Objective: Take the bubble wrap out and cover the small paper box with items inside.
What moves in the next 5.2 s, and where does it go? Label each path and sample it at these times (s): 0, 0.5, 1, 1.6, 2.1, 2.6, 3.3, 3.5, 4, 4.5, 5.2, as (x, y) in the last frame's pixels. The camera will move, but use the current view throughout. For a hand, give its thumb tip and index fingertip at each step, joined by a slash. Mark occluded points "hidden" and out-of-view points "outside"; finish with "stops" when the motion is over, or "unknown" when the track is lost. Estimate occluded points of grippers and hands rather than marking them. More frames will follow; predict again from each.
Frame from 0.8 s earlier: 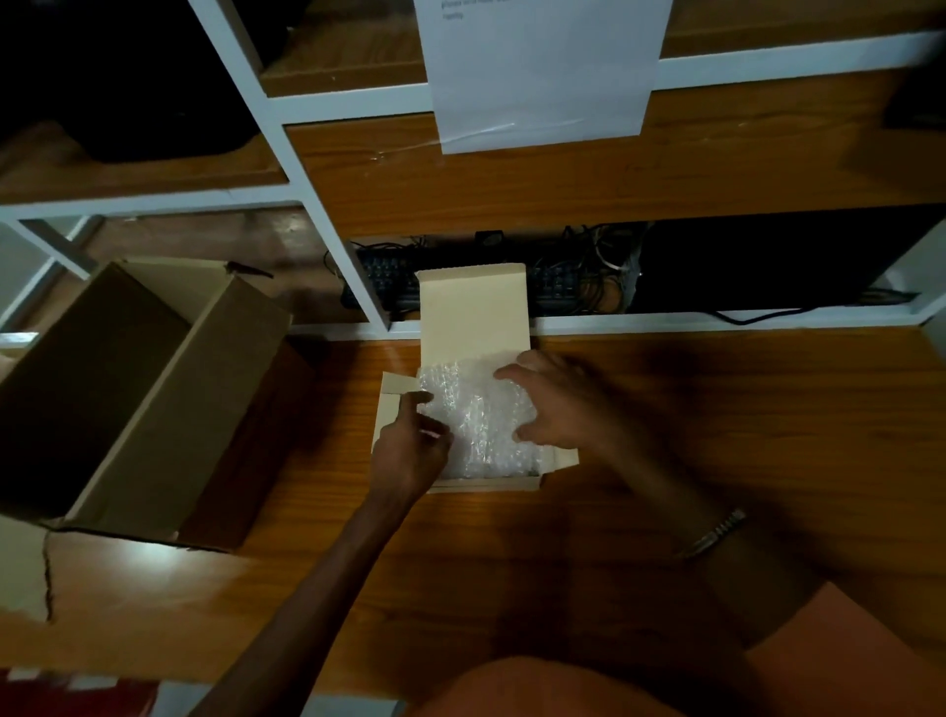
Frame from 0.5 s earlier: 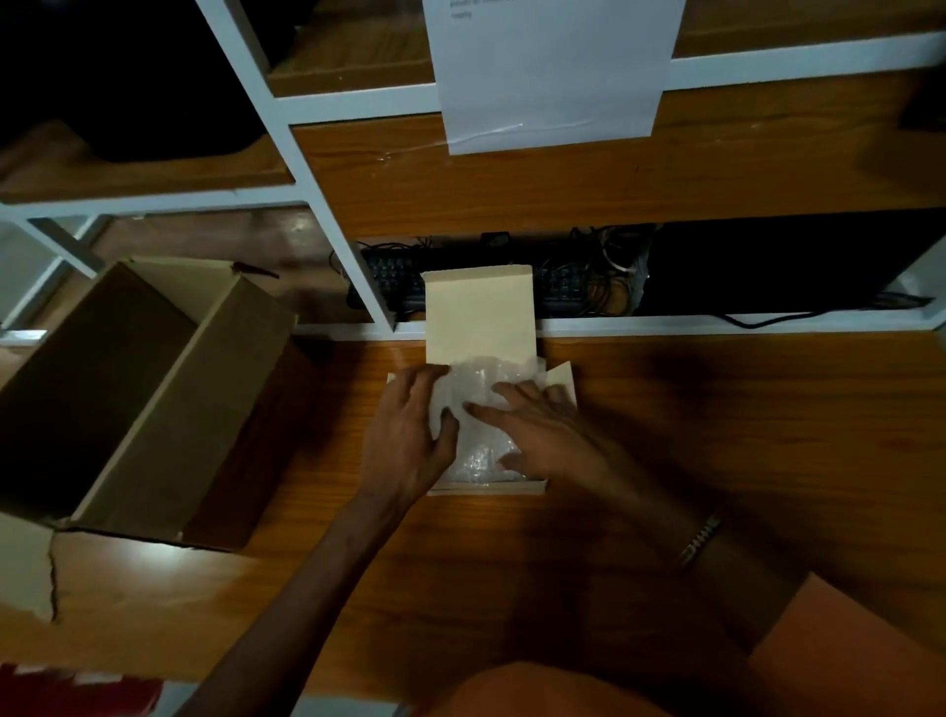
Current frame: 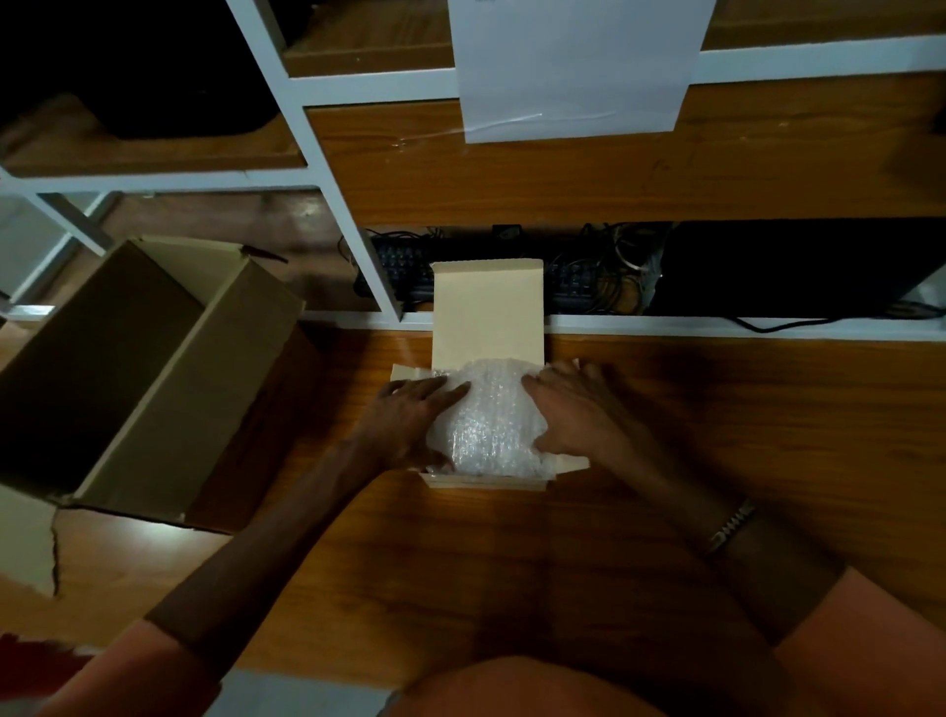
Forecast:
left hand: (454, 460)/(466, 376) (452, 468)/(469, 378) (439, 456)/(462, 364) (461, 436)/(465, 366) (466, 466)/(468, 376) (482, 461)/(464, 376) (426, 425)/(404, 390) (459, 434)/(459, 421) (453, 425)/(441, 411) (387, 342)/(372, 303) (448, 373)/(440, 338)
right hand: (534, 446)/(528, 384) (533, 458)/(526, 384) (519, 458)/(526, 379) (526, 458)/(516, 371) (498, 463)/(505, 381) (482, 466)/(504, 386) (516, 416)/(545, 379) (525, 429)/(527, 394) (504, 413)/(528, 341) (507, 406)/(532, 362) (529, 410)/(534, 350)

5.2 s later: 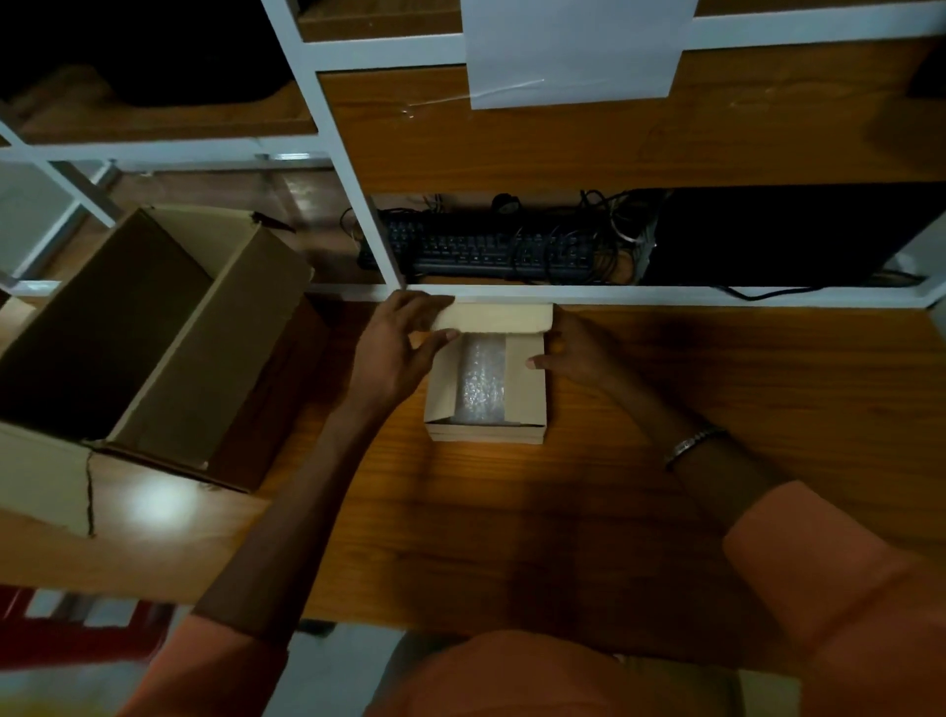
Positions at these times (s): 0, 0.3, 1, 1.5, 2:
left hand: (455, 329)/(446, 297) (457, 407)/(454, 377) (436, 413)/(452, 379) (430, 430)/(449, 393) (442, 427)/(448, 395)
right hand: (530, 369)/(535, 314) (548, 412)/(529, 334) (513, 429)/(511, 375) (517, 431)/(512, 388) (514, 423)/(511, 378)

